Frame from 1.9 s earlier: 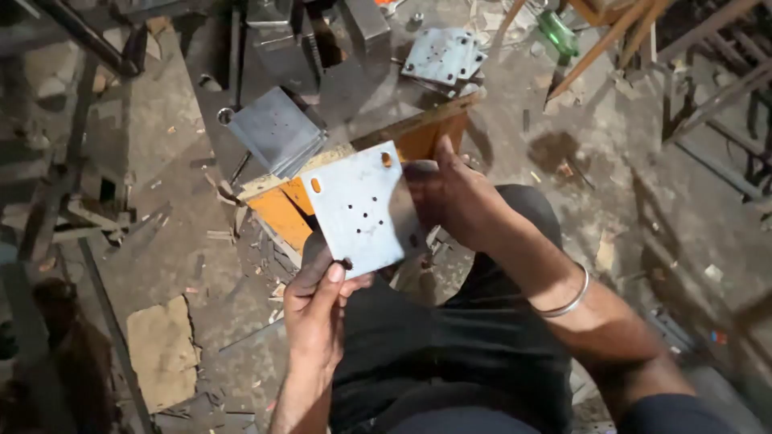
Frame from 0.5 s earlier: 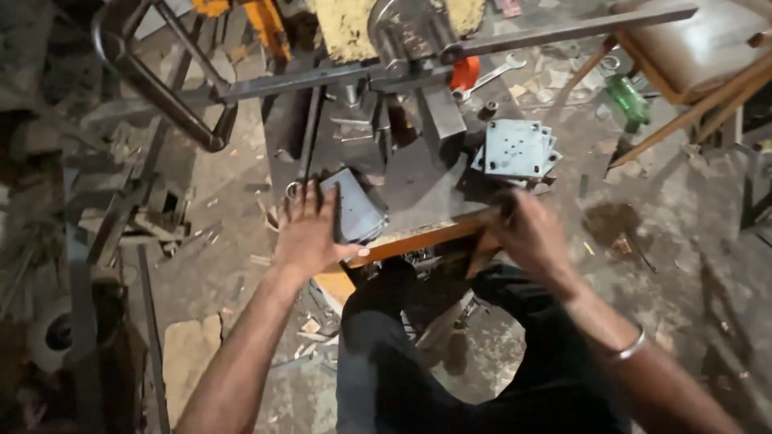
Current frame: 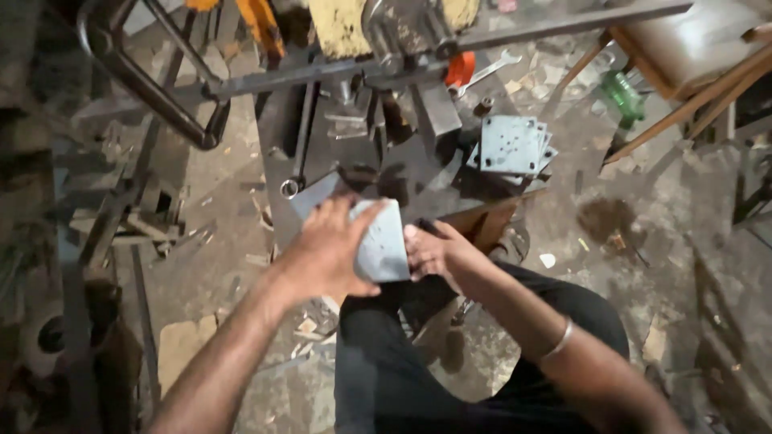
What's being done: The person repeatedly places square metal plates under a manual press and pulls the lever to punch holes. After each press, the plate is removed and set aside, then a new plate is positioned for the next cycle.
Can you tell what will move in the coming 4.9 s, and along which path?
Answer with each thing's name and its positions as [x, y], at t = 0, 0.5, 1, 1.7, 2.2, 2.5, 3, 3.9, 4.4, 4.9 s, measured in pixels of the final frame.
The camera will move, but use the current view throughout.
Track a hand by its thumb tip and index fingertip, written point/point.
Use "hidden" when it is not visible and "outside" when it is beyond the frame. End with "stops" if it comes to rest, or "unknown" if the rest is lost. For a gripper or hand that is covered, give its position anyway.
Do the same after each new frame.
square metal plate with holes: [375, 241] [431, 167] [407, 75] [397, 70] [398, 66] [398, 66] [405, 63] [408, 70] [407, 167] [422, 158]
left hand: [369, 291]/[370, 193] [376, 221]/[352, 171] [347, 187]/[316, 165] [343, 187]/[317, 170] [344, 188]/[317, 170] [344, 188]/[318, 170] [348, 183]/[323, 168] [352, 177]/[338, 163] [395, 179]/[400, 170] [400, 171]/[414, 188]
right hand: [419, 239]/[408, 223] [452, 174]/[449, 167] [427, 95]/[421, 87] [414, 74]/[411, 83] [412, 71]/[405, 71] [411, 74]/[406, 72] [411, 75]/[410, 72] [419, 80]/[419, 81] [435, 171]/[428, 160] [437, 176]/[446, 167]

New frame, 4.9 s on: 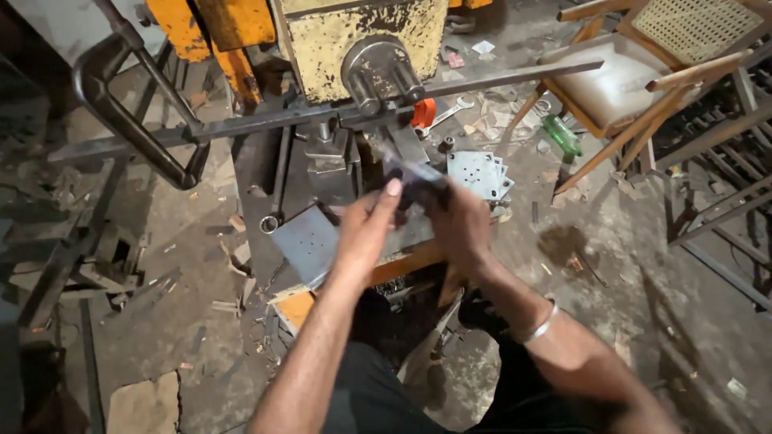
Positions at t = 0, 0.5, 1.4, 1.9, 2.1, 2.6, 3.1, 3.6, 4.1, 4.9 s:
square metal plate with holes: [411, 175] [393, 107] [384, 101] [385, 104] [388, 104] [389, 103] [393, 111] [393, 195] [411, 137] [389, 98]
left hand: [389, 189]/[402, 205] [341, 207]/[313, 183] [336, 206]/[309, 184] [342, 207]/[315, 186] [343, 208]/[314, 187] [345, 206]/[316, 184] [377, 194]/[364, 183] [382, 197]/[383, 189] [352, 202]/[334, 201] [331, 203]/[302, 196]
right hand: [422, 193]/[429, 185] [408, 120]/[402, 121] [392, 112]/[390, 108] [392, 112]/[393, 112] [396, 116]/[391, 113] [397, 112]/[392, 112] [403, 120]/[398, 120] [442, 220]/[433, 235] [420, 152]/[420, 153] [396, 113]/[393, 119]

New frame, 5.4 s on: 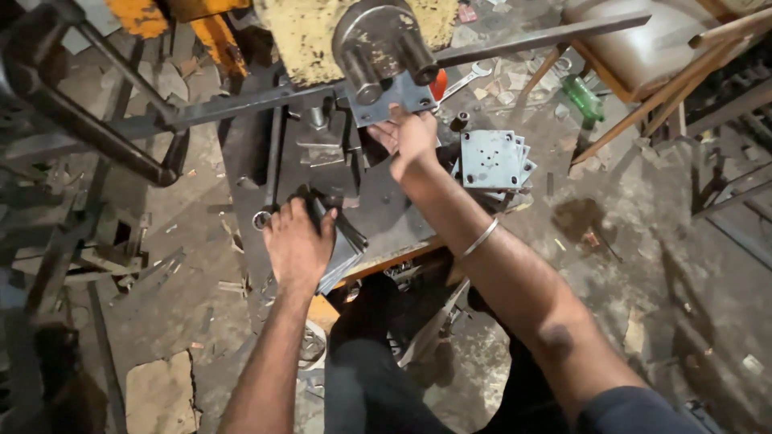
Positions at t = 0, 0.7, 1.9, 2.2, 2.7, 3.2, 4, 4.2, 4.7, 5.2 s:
square metal plate with holes: [390, 93] [395, 83] [408, 192] [406, 213] [424, 140] [395, 90] [389, 97] [387, 96] [391, 89] [392, 91]
left hand: [333, 213]/[302, 206] [337, 209]/[305, 202] [377, 209]/[386, 209] [383, 228]/[390, 222] [343, 206]/[331, 203] [341, 213]/[318, 196] [340, 221]/[319, 204] [341, 218]/[318, 202] [342, 220]/[318, 204] [350, 218]/[322, 199]
right hand: [395, 106]/[395, 102] [399, 97]/[397, 97] [435, 197]/[433, 193] [455, 270]/[456, 237] [438, 157]/[441, 151] [402, 105]/[397, 110] [397, 110]/[395, 110] [393, 108]/[392, 109] [397, 103]/[396, 107] [402, 101]/[398, 106]

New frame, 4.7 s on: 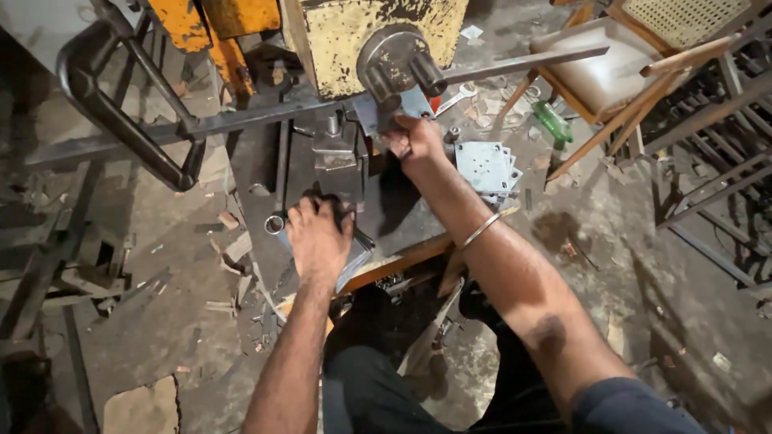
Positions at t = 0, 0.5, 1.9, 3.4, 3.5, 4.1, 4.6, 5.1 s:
square metal plate with holes: [392, 102] [393, 104] [485, 165] stops
square metal plate with holes: [322, 246] [322, 246] [409, 242] [391, 105] [390, 107] [395, 106] stops
left hand: [352, 217]/[329, 203] [359, 215]/[333, 198] [420, 286]/[435, 204] [353, 219]/[319, 196] [353, 218]/[320, 196] [357, 218]/[323, 193] [354, 218]/[320, 196] [356, 210]/[324, 191]
right hand: [399, 115]/[397, 118] [403, 113]/[399, 117] [427, 236]/[418, 226] [394, 116]/[395, 109] [395, 115]/[398, 110] [394, 113]/[390, 110] [396, 111]/[396, 109] [405, 114]/[400, 113]

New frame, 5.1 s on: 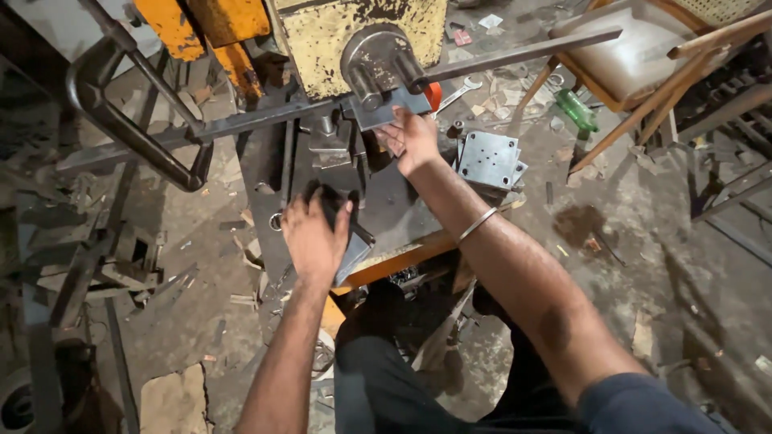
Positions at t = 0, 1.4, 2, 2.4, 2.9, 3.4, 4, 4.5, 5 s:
square metal plate with holes: [388, 100] [398, 120] [388, 98] [380, 102] [381, 103] [386, 99] [386, 100] [403, 199] [399, 175]
left hand: [348, 206]/[318, 188] [354, 216]/[326, 193] [353, 215]/[324, 200] [349, 215]/[323, 195] [351, 219]/[323, 203] [353, 219]/[325, 206] [357, 212]/[344, 199] [389, 211]/[376, 203] [365, 202]/[369, 210]
right hand: [398, 109]/[394, 108] [410, 126]/[410, 126] [397, 106]/[398, 107] [387, 109]/[386, 105] [388, 111]/[387, 107] [393, 105]/[393, 105] [395, 108]/[392, 108] [442, 184]/[427, 195] [418, 182]/[422, 180]

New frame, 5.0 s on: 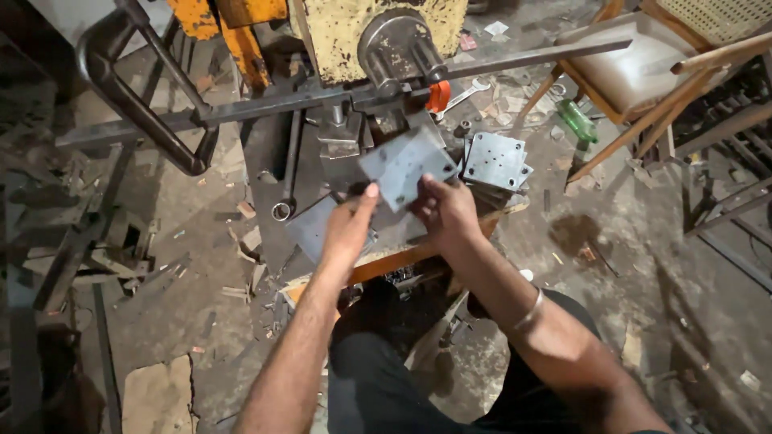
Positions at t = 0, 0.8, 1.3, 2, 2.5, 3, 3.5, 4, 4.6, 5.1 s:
square metal plate with holes: [408, 168] [395, 93] [393, 98] [398, 99] [396, 93] [396, 93] [396, 95] [410, 209] [416, 174] [397, 98]
left hand: [373, 192]/[376, 201] [346, 204]/[314, 186] [346, 203]/[313, 181] [347, 208]/[313, 187] [347, 203]/[317, 190] [348, 202]/[318, 189] [363, 196]/[339, 179] [383, 230]/[393, 202] [346, 187]/[334, 204] [351, 209]/[329, 198]
right hand: [427, 176]/[430, 174] [404, 101]/[403, 103] [399, 104]/[396, 101] [402, 109]/[407, 106] [399, 106]/[412, 111] [400, 100]/[402, 106] [402, 103]/[403, 101] [435, 204]/[436, 214] [435, 174]/[435, 174] [406, 113]/[401, 113]

